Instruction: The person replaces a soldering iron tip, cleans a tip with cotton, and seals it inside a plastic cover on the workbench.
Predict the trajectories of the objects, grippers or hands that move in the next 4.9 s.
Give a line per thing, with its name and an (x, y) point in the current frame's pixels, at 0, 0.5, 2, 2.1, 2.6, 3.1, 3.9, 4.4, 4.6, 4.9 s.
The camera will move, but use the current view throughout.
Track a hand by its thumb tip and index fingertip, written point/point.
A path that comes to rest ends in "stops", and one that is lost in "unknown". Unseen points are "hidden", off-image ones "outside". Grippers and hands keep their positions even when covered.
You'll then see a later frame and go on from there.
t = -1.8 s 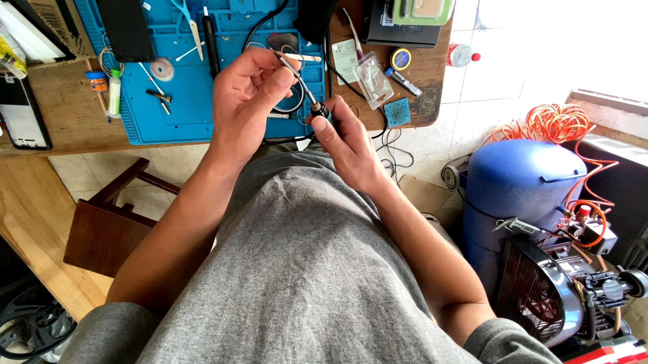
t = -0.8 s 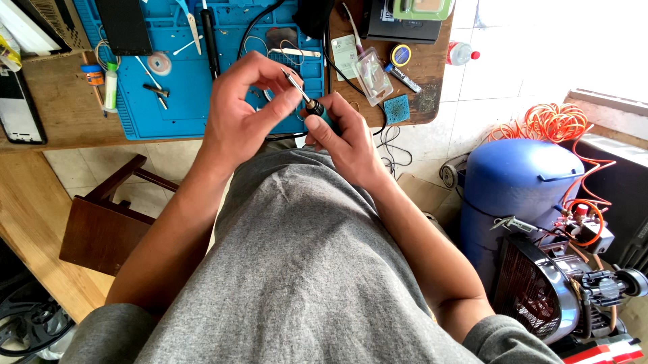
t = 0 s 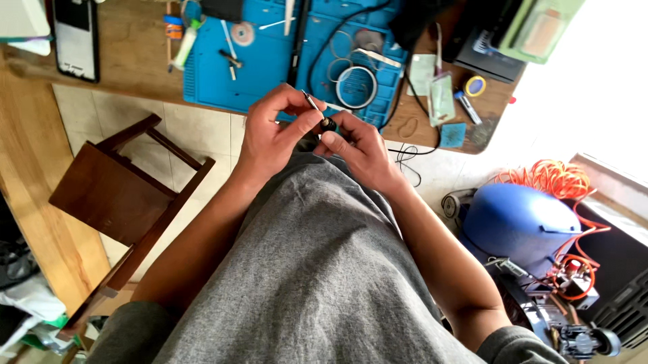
soldering iron with green and black handle: (328, 124) (303, 111) (322, 108) (321, 108) (328, 109) (341, 110) (357, 118) (368, 122) (369, 123) (378, 126)
silver soldering tip: (309, 99) (283, 82) hidden hidden hidden hidden (343, 66) (354, 66) (357, 69) (370, 73)
metal soldering iron sleeve with nut: (231, 59) (229, 69) (284, 60) (287, 64) (311, 80) (333, 87) (350, 90) (360, 90) (365, 95) (376, 100)
left hand: (326, 113)/(318, 110) (232, 73)/(233, 63) (288, 62)/(295, 62) (292, 67)/(297, 68) (318, 88)/(314, 76) (340, 105)/(333, 97) (353, 106)/(361, 100) (369, 113)/(370, 105) (378, 119)/(383, 110) (378, 114)/(391, 110)
right hand: (322, 135)/(320, 136) (297, 120)/(295, 117) (316, 117)/(321, 119) (314, 117)/(318, 117) (320, 119)/(323, 117) (333, 118)/(335, 116) (347, 126)/(351, 128) (357, 128)/(365, 130) (357, 129)/(358, 127) (364, 132)/(363, 133)

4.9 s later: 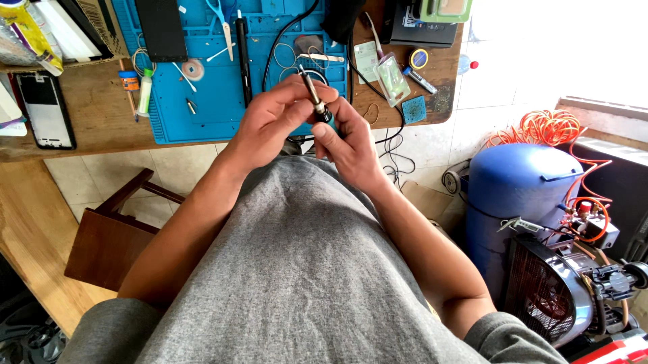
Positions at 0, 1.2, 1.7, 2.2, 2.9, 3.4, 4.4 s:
soldering iron with green and black handle: (324, 115) (352, 112) (350, 110) (350, 108) (351, 107) (354, 103) (359, 116)
silver soldering tip: (301, 69) (335, 56) (332, 54) (335, 52) (336, 48) (336, 44) (335, 54)
metal soldering iron sleeve with nut: (312, 91) (344, 80) (342, 79) (344, 78) (346, 73) (340, 71) (343, 77)
left hand: (313, 102)/(328, 97) (349, 101)/(346, 94) (341, 101)/(352, 65) (347, 101)/(354, 79) (339, 86)/(367, 50) (345, 94)/(349, 89) (359, 97)/(355, 87)
right hand: (311, 124)/(313, 125) (351, 119)/(343, 130) (352, 117)/(341, 127) (354, 113)/(329, 124) (359, 110)/(338, 125) (357, 100)/(325, 124) (365, 105)/(356, 118)

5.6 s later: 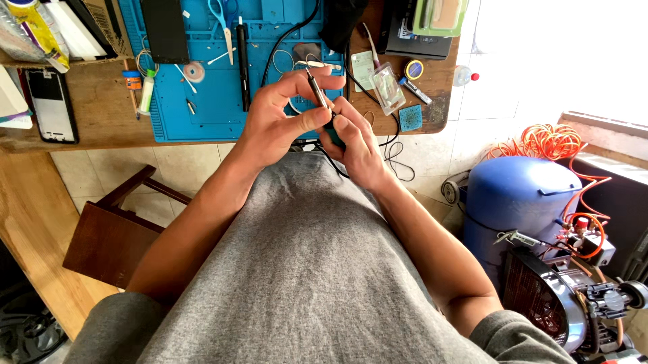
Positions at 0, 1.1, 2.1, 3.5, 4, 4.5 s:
soldering iron with green and black handle: (332, 123) (312, 107) (316, 109) (314, 115) (311, 121) (272, 97)
silver soldering tip: (308, 70) (278, 52) (280, 58) (278, 60) (280, 68) (242, 70)
metal soldering iron sleeve with nut: (318, 92) (290, 73) (294, 79) (293, 81) (295, 88) (251, 79)
left hand: (333, 114)/(328, 106) (300, 88)/(304, 86) (309, 111)/(307, 94) (304, 98)/(303, 88) (302, 104)/(307, 92) (220, 138)/(214, 138)
right hand: (335, 117)/(322, 130) (313, 106)/(301, 108) (314, 119)/(304, 111) (320, 106)/(316, 118) (311, 103)/(295, 121) (256, 106)/(269, 96)

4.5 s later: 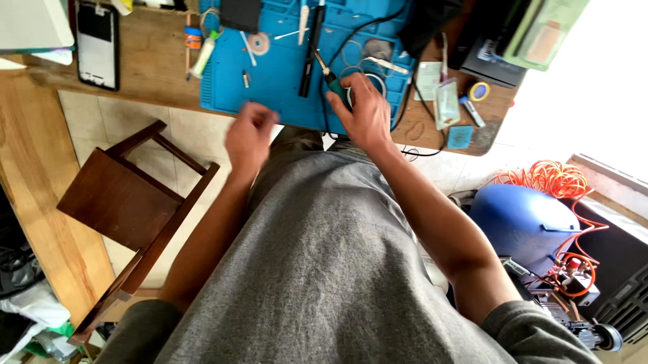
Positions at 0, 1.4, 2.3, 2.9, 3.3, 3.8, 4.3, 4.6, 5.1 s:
soldering iron with green and black handle: (336, 86) (306, 78) (326, 83) stops
silver soldering tip: (315, 52) (291, 36) (310, 41) stops
metal soldering iron sleeve with nut: (321, 63) (296, 51) (317, 58) stops
tarnished soldering tip: (246, 79) (296, 88) hidden hidden hidden hidden hidden hidden (497, 130)
clear plastic blister cover: (446, 103) (446, 103) (452, 99) (442, 106) (463, 115) (460, 114) (466, 115) (466, 114) (459, 117)
left hand: (275, 117)/(268, 115) (292, 90)/(287, 85) (450, 104)/(442, 85) (453, 103)/(444, 97) (472, 130)/(468, 128) (467, 136)/(473, 143) (479, 135)/(472, 148) (475, 135)/(477, 146) (486, 129)/(480, 117)
right hand: (327, 94)/(342, 86) (313, 80)/(310, 76) (492, 124)/(479, 112) (545, 110)/(516, 130) (549, 107)/(512, 125) (518, 107)/(480, 125) (486, 116)/(473, 128) (499, 115)/(486, 132) (480, 128)/(479, 134)

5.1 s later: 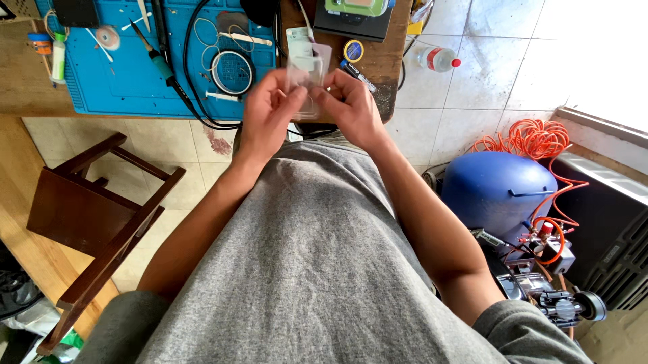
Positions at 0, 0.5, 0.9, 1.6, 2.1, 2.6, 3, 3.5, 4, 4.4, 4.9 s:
tarnished soldering tip: (328, 90) (355, 74) (356, 81) hidden hidden hidden hidden hidden hidden hidden hidden
clear plastic blister cover: (305, 83) (290, 65) (263, 65) (269, 79) (299, 97) (298, 71) (300, 66) stops
small blue square sponge: (346, 108) (346, 108) (346, 108) (346, 108) (349, 108) (352, 103) (353, 98) (359, 101) stops
left hand: (303, 91)/(303, 78) (296, 77)/(293, 68) (292, 75)/(293, 80) (274, 82)/(282, 95) (298, 98)/(297, 101) (305, 101)/(293, 69) (348, 99)/(345, 90) stops
right hand: (312, 91)/(317, 98) (353, 82)/(358, 74) (352, 88)/(355, 80) (354, 85)/(354, 69) (345, 106)/(356, 107) (351, 111)/(355, 105) (359, 102)/(367, 105) (358, 104)/(367, 110) stops

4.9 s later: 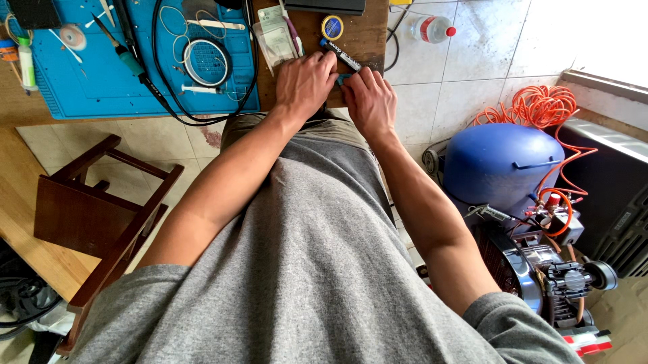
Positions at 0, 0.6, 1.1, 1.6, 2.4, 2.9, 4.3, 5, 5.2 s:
tarnished soldering tip: hidden hidden hidden (342, 85) hidden hidden (59, 159) (32, 138) (50, 137)
clear plastic blister cover: (276, 45) (276, 45) (276, 45) (276, 45) (281, 44) (229, 78) (7, 136) outside outside
left hand: (337, 74)/(329, 70) (335, 73)/(328, 69) (335, 74)/(330, 70) (324, 76)/(326, 81) (278, 45)/(265, 49) (221, 74)/(185, 34) (62, 158)/outside (15, 155)/outside outside
right hand: (345, 83)/(353, 88) (346, 82)/(354, 90) (345, 84)/(352, 91) (344, 90)/(351, 86) (344, 63)/(339, 83) (290, 79)/(297, 83) (29, 132)/(39, 119) (54, 153)/(80, 128) (51, 155)/(76, 122)

